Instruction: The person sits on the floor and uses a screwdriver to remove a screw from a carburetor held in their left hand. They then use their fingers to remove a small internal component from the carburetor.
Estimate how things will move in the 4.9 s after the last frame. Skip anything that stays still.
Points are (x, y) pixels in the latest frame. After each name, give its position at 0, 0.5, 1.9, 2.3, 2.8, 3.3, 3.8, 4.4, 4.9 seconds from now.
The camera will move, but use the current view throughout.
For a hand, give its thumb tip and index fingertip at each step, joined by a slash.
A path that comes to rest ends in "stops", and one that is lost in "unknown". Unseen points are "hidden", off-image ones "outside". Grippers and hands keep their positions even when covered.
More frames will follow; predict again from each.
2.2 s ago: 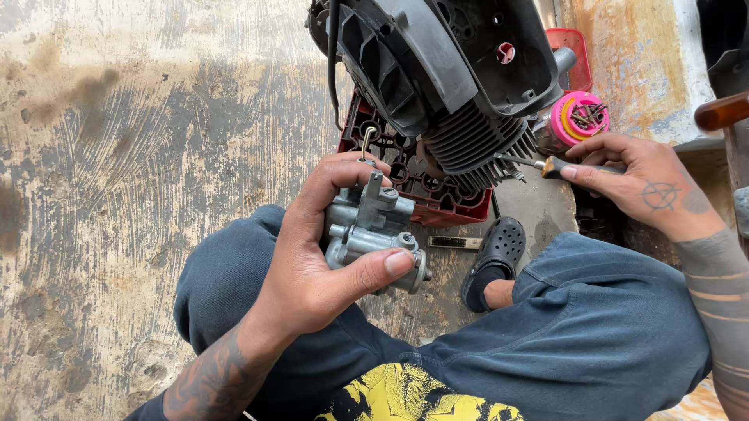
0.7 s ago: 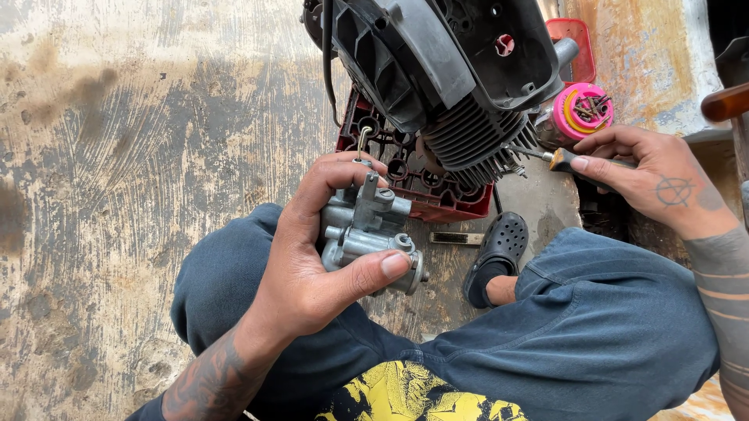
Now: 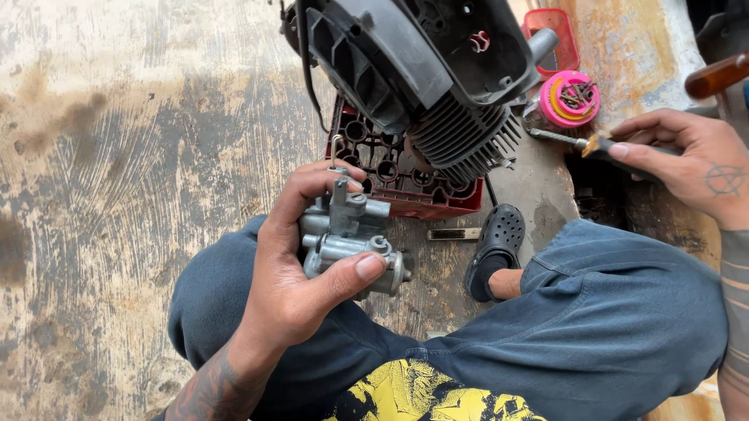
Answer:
grey metal carburetor: (349, 240) (379, 241) (221, 288) (239, 284) (231, 290) (229, 296) stops
grey and orange screwdriver: (609, 147) (599, 249) (443, 286) (353, 214) (370, 169) (370, 170) (369, 170) (379, 174) (354, 158)
left hand: (373, 256)/(352, 194) (398, 234)/(387, 190) (192, 287)/(209, 265) (219, 283)/(230, 260) (210, 290)/(223, 265) (209, 297)/(221, 269) stops
right hand: (612, 151)/(612, 135) (602, 256)/(602, 234) (450, 282)/(447, 284) (359, 232)/(354, 210) (371, 182)/(371, 164) (373, 182)/(370, 160) (373, 183)/(371, 161) (384, 188)/(384, 162) (357, 168)/(354, 147)

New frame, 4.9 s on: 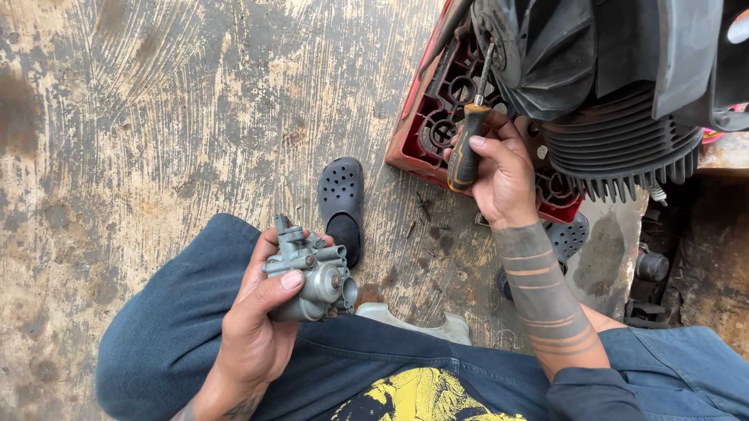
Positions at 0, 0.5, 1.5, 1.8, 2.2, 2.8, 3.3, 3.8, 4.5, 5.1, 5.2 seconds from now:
right hand: (474, 143)/(474, 113) (470, 139)/(473, 109) (471, 141)/(474, 109) (471, 140)/(474, 109) (470, 141)/(474, 109) (472, 140)/(476, 111) (471, 140)/(474, 111) (472, 140)/(475, 109) (480, 154)/(484, 124) stops

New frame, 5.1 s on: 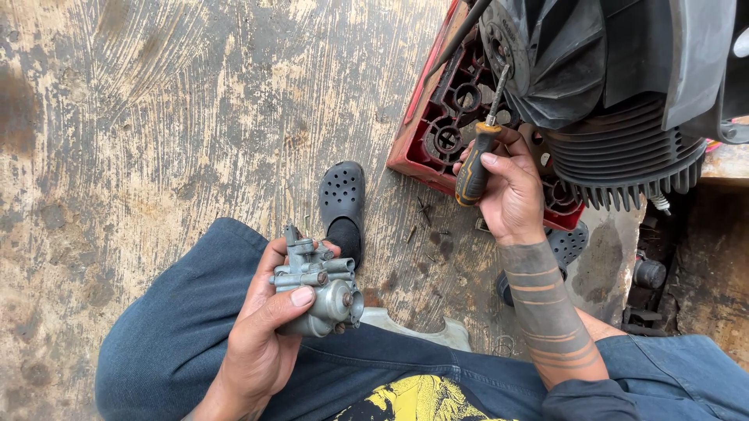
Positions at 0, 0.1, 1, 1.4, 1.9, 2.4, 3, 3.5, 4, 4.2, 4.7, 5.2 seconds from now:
grey and orange screwdriver: (482, 144) (483, 143) (478, 145) (492, 153) (489, 154) (496, 168) (528, 193) (568, 197) (596, 200) stops
right hand: (485, 161)/(490, 132) (485, 161)/(490, 132) (481, 162)/(486, 133) (492, 170)/(498, 142) (490, 171)/(497, 144) (496, 187)/(507, 161) (530, 209)/(537, 188) (564, 218)/(579, 191) (605, 217)/(600, 185) stops

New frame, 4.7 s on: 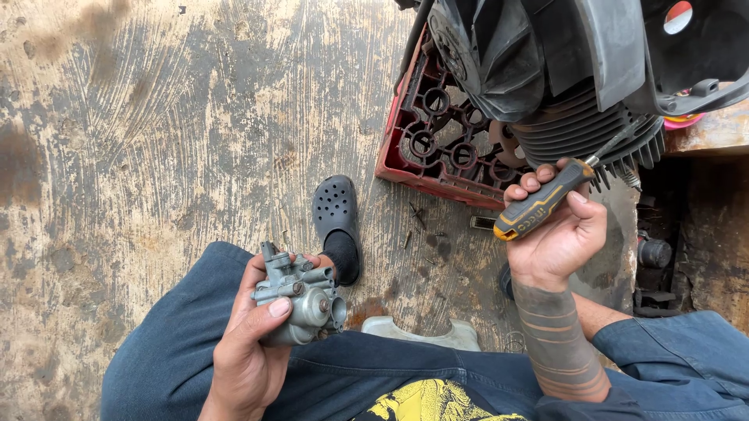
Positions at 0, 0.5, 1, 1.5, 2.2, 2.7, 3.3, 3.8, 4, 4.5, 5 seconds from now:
grey metal carburetor: (297, 297) (297, 297) (315, 302) (390, 318) (476, 268) (578, 261) (563, 273) (399, 299) (409, 291) (383, 280) (385, 278)
grey and orange screwdriver: (562, 185) (562, 186) (445, 206) (452, 241) (469, 251) (469, 271) (471, 281) (472, 284) (469, 285) stops
left hand: (282, 305)/(287, 259) (281, 305)/(287, 258) (298, 309)/(302, 257) (384, 324)/(386, 253) (460, 240)/(478, 213) (558, 212)/(577, 209) (584, 270)/(563, 240) (405, 271)/(409, 270) (407, 263)/(423, 264) (368, 258)/(388, 249) (368, 257)/(388, 246)
right hand: (573, 199)/(564, 169) (575, 200)/(564, 169) (444, 215)/(446, 201) (450, 248)/(451, 238) (464, 260)/(468, 255) (469, 275)/(468, 267) (461, 277)/(467, 266) (459, 265)/(468, 268) (451, 276)/(465, 272) (441, 254)/(444, 246) (419, 268)/(427, 255)

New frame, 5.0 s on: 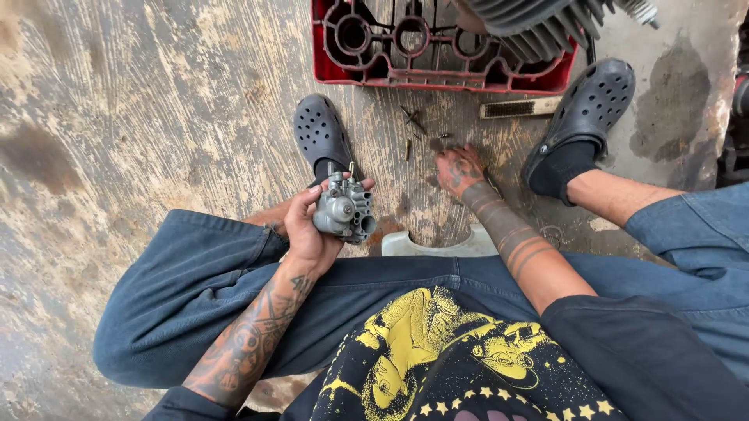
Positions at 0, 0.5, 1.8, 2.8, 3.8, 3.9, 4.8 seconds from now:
grey metal carburetor: (344, 208) (359, 207) (308, 90) (307, 112) (205, 177) (202, 186) (194, 182)
small brass carburetor jet: (408, 150) hidden (492, 4) (417, 101) hidden hidden hidden
left hand: (315, 191)/(346, 171) (304, 190)/(347, 135) outside (183, 29)/outside (75, 130)/(186, 72) (71, 142)/(168, 84) (73, 144)/(165, 89)
right hand: (431, 174)/(440, 158) (382, 136)/(390, 135) unknown

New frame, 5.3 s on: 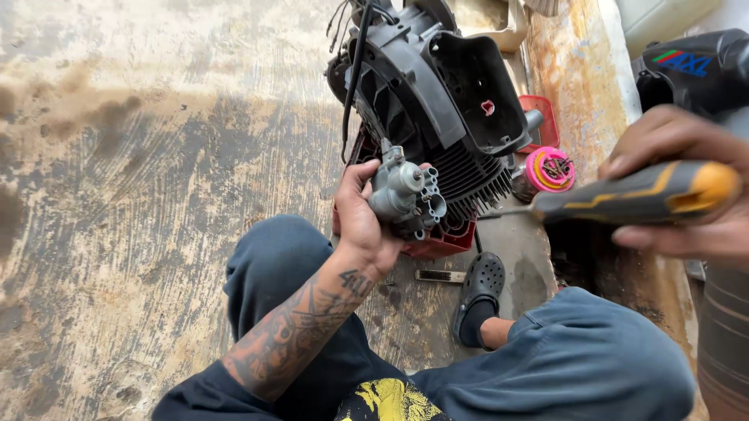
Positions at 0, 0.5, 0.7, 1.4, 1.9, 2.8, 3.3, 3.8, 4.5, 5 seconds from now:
grey metal carburetor: (405, 196) (426, 180) (431, 168) (429, 168) (423, 175) stops
grey and orange screwdriver: (609, 201) (620, 118) (624, 103) (630, 96) (629, 123) (624, 128) (622, 123) (611, 130) (605, 132) (608, 116)
left hand: (373, 162)/(411, 163) (399, 148)/(440, 152) (403, 134)/(446, 140) (402, 136)/(438, 142) (399, 142)/(428, 144) (396, 146)/(425, 149) (400, 147)/(429, 149) stops
right hand: (616, 236)/(610, 172) (614, 151)/(699, 52) (606, 145)/(699, 57) (598, 147)/(680, 65) (584, 164)/(678, 85) (598, 155)/(636, 79) (606, 154)/(652, 61) (596, 157)/(651, 81) (601, 166)/(644, 86) (614, 169)/(639, 74)

